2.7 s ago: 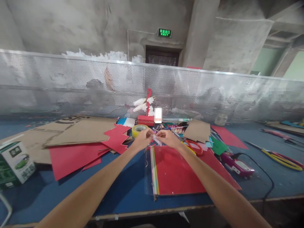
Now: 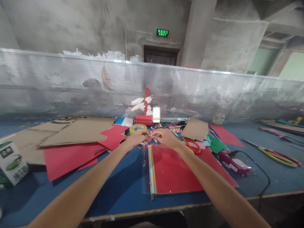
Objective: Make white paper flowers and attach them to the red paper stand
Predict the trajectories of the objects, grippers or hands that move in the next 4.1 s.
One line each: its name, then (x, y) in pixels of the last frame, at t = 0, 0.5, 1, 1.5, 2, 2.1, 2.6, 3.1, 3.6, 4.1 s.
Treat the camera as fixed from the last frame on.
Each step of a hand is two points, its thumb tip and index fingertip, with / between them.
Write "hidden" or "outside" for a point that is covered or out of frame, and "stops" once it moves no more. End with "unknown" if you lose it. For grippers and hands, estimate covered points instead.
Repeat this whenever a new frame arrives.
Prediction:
small folded white paper piece: (152, 136) (153, 137) (153, 137) (153, 136) (153, 136) (153, 136) (153, 137) (149, 131) (147, 133) (146, 136)
left hand: (152, 137)/(150, 138) (153, 136)/(151, 137) (152, 135)/(151, 136) (151, 135)/(150, 136) (150, 134)/(150, 136) (150, 135)/(150, 136) (150, 134)/(149, 136) (148, 132)/(147, 133) (146, 133)/(145, 135) (144, 133)/(143, 137)
right hand: (152, 137)/(151, 138) (152, 134)/(151, 136) (153, 133)/(154, 136) (153, 133)/(154, 136) (155, 130)/(159, 140) (154, 131)/(157, 140) (152, 134)/(153, 137) (150, 131)/(151, 135) (147, 135)/(147, 136) (147, 136)/(149, 143)

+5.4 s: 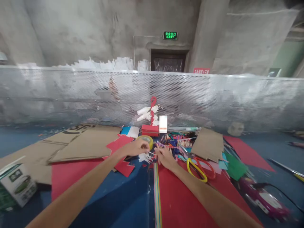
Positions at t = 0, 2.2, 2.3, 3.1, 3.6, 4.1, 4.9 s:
white tissue paper sheet: hidden hidden (135, 123) (159, 149) (158, 147) (156, 148) (156, 148)
right hand: (155, 148)/(157, 160) (154, 154)/(153, 155) (154, 153)/(153, 149) (161, 148)/(160, 144) (164, 144)/(165, 140) (163, 144)/(164, 140) (173, 147)/(171, 141)

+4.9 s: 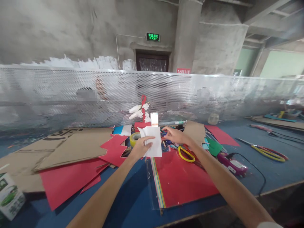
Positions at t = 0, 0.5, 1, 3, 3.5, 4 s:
white tissue paper sheet: (151, 141) (150, 138) (144, 130) (142, 128) (142, 128) (145, 130)
yellow-handled scissors: (182, 151) (183, 151) (177, 137) (166, 145) (165, 145) hidden
left hand: (152, 143)/(155, 138) (150, 140)/(152, 134) (146, 135)/(142, 125) (149, 133)/(142, 123) (149, 134)/(142, 123) (151, 135)/(145, 125)
right hand: (166, 138)/(164, 133) (185, 152)/(186, 150) (173, 141)/(174, 135) (162, 145)/(161, 148) (158, 143)/(160, 147) unknown

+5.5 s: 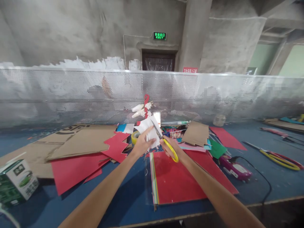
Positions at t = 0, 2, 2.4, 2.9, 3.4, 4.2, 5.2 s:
white tissue paper sheet: (148, 132) (107, 157) stops
yellow-handled scissors: (165, 141) (185, 159) (187, 156) stops
white paper strip: hidden (167, 156) (169, 155) (151, 140) stops
right hand: (159, 141)/(162, 145) (167, 149)/(170, 146) (166, 150)/(163, 146) (149, 140)/(150, 134) (152, 139)/(154, 134) (152, 139)/(152, 140) (152, 140)/(153, 141)

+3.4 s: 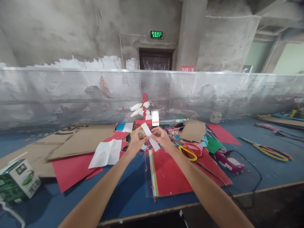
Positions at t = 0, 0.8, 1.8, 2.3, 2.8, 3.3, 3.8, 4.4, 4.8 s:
left hand: (150, 137)/(144, 127) (150, 137)/(147, 134) (150, 137)/(147, 138) (151, 138)/(149, 138) (151, 138)/(149, 139) stops
right hand: (150, 136)/(152, 132) (151, 136)/(151, 137) (151, 137)/(151, 138) (151, 137)/(152, 138) (151, 137)/(152, 139) (152, 138)/(152, 139) (152, 137)/(151, 140) (152, 138)/(153, 141) (152, 139)/(153, 142)

